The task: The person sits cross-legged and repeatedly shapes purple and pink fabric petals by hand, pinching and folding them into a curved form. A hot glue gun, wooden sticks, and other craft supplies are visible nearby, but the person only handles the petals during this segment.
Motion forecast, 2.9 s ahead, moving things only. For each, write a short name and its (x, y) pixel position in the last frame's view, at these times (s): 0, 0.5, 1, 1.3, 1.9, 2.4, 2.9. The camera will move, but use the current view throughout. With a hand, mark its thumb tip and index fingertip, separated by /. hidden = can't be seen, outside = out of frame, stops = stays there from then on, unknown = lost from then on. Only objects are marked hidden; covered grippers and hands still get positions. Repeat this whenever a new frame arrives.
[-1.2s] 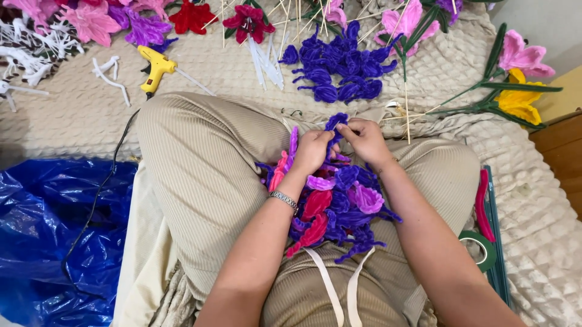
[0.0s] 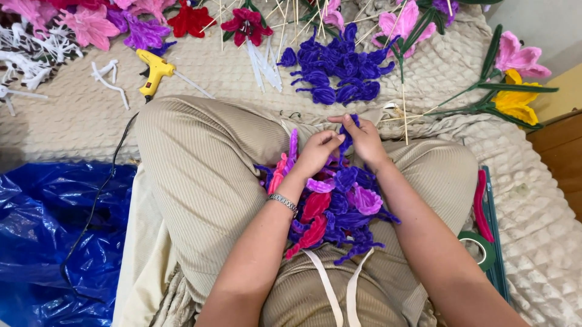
dark purple pipe-cleaner petal: (348, 130) (345, 131) (344, 130) (345, 132) (339, 133) (330, 128) (341, 131)
left hand: (342, 139)/(343, 145) (338, 137)/(342, 143) (333, 136)/(337, 147) (339, 133)/(342, 141) (333, 135)/(335, 141) (325, 128)/(326, 137) (338, 140)/(339, 149)
right hand: (343, 112)/(330, 118) (329, 120)/(325, 129) (329, 117)/(326, 136) (327, 119)/(325, 138) (332, 124)/(334, 130) (333, 129)/(334, 122) (329, 129)/(332, 136)

